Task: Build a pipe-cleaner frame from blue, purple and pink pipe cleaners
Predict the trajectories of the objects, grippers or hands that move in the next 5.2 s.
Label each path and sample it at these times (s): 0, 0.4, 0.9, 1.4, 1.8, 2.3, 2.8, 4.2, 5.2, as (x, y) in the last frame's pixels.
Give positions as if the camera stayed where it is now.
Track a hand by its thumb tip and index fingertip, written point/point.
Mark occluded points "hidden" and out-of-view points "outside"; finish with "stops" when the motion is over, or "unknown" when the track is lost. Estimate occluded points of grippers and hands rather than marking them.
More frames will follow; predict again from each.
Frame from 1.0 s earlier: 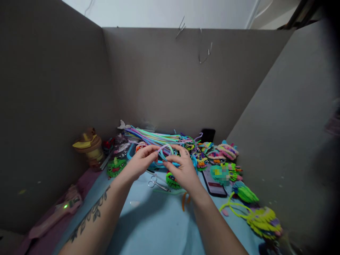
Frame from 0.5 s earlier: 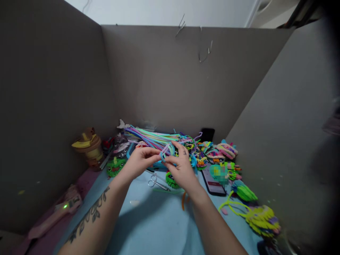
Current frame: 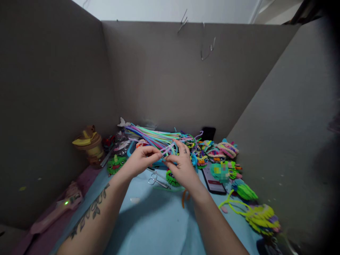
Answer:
pastel pipe-cleaner frame: (168, 150) (160, 147) (164, 148) (161, 152) (162, 154) (164, 157) (166, 158) (164, 152) (164, 159)
left hand: (163, 156)/(162, 160) (147, 143)/(143, 147) (154, 145)/(151, 151) (156, 146)/(150, 150) (157, 148)/(153, 153) (164, 159)/(162, 164) (166, 159)/(164, 164) (159, 161)/(159, 160) (160, 164)/(163, 158)
right hand: (166, 161)/(164, 164) (183, 150)/(180, 145) (178, 154)/(174, 151) (173, 154)/(168, 147) (166, 160)/(166, 163) (168, 160)/(163, 159) (170, 161)/(165, 161) (169, 159)/(163, 161) (168, 160)/(166, 164)

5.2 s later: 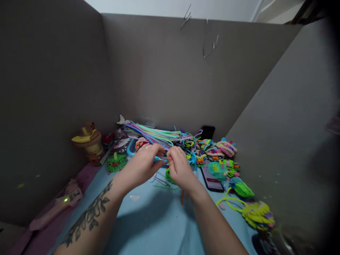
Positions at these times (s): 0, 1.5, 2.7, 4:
left hand: (161, 161)/(164, 156) (162, 145)/(159, 149) (155, 142)/(159, 142) (165, 158)/(167, 161)
right hand: (168, 157)/(166, 161) (183, 146)/(183, 144) (176, 156)/(170, 157) (172, 160)/(164, 161)

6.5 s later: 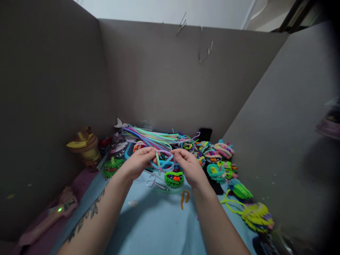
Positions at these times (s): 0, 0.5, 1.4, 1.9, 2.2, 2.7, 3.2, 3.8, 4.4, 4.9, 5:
pastel pipe-cleaner frame: (164, 161) (162, 163) (161, 168) (167, 157) (168, 156) (167, 158) (166, 156) (166, 156) (165, 155) stops
left hand: (159, 151)/(157, 158) (160, 151)/(159, 158) (162, 154)/(159, 159) (155, 145)/(158, 143) (159, 151)/(160, 147) (160, 151)/(159, 151) (164, 155)/(162, 148) (164, 154)/(164, 151) (163, 151)/(157, 138) (162, 158)/(161, 145) (162, 159)/(162, 146)
right hand: (173, 152)/(170, 154) (171, 158)/(169, 162) (166, 161)/(168, 164) (176, 151)/(176, 153) (176, 150)/(177, 153) (176, 150)/(174, 149) (169, 156)/(168, 159) (169, 156)/(168, 158) (166, 158)/(163, 160) (169, 160)/(162, 159) (169, 159)/(162, 158)

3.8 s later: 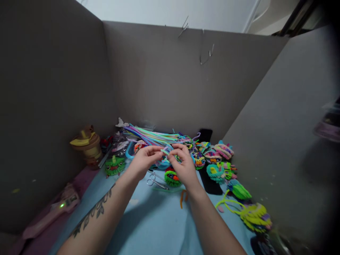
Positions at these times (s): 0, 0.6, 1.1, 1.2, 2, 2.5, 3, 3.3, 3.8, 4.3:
pastel pipe-cleaner frame: (166, 155) (165, 154) (163, 152) (164, 153) (161, 149) (160, 149) (165, 156) stops
left hand: (165, 153)/(164, 150) (164, 150)/(157, 137) (163, 156)/(162, 144) (163, 157)/(162, 145) (163, 159)/(164, 158) (163, 159)/(164, 157) (160, 150)/(157, 144) (162, 151)/(161, 146) (165, 152)/(162, 160) (168, 154)/(166, 155)
right hand: (169, 155)/(169, 157) (166, 157)/(164, 159) (169, 158)/(162, 157) (169, 158)/(163, 157) (172, 157)/(166, 159) (171, 158)/(165, 162) (179, 155)/(176, 143) (176, 152)/(173, 151) (174, 154)/(173, 152) (172, 157)/(171, 163)

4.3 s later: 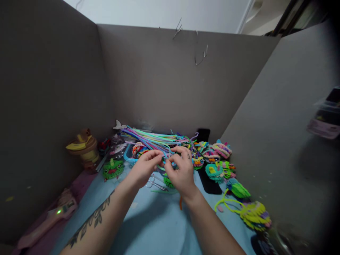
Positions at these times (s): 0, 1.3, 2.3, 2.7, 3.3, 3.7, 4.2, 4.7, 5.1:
pastel pipe-cleaner frame: (164, 160) (162, 156) (159, 151) (161, 152) (164, 154) (163, 153) (163, 153) (160, 154) (162, 162)
left hand: (165, 156)/(164, 157) (160, 159)/(161, 164) (159, 158)/(160, 161) (159, 159)/(162, 162) (161, 158)/(162, 161) (158, 155)/(160, 156) (157, 155)/(160, 155) (154, 149)/(154, 152) (159, 154)/(157, 154)
right hand: (169, 159)/(168, 165) (169, 163)/(161, 159) (165, 160)/(164, 162) (165, 162)/(164, 165) (182, 155)/(181, 172) (176, 161)/(177, 172) (169, 164)/(177, 178) (174, 157)/(169, 147) (172, 154)/(170, 159)

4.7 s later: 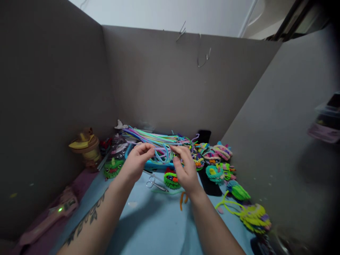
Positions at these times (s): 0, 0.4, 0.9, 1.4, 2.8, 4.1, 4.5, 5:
pastel pipe-cleaner frame: (162, 154) (164, 162) (164, 160) (167, 163) (165, 155) (161, 152) (161, 153) (164, 158)
left hand: (156, 149)/(156, 152) (161, 154)/(159, 154) (162, 153)/(163, 153) (166, 161)/(169, 158) (166, 156)/(163, 150) (162, 161)/(162, 164) (163, 161)/(161, 166) (162, 165)/(167, 167)
right hand: (176, 157)/(171, 148) (174, 154)/(171, 160) (171, 159)/(168, 162) (171, 159)/(168, 163) (171, 159)/(170, 164) (170, 159)/(165, 161) (168, 164)/(164, 165) (170, 163)/(167, 168)

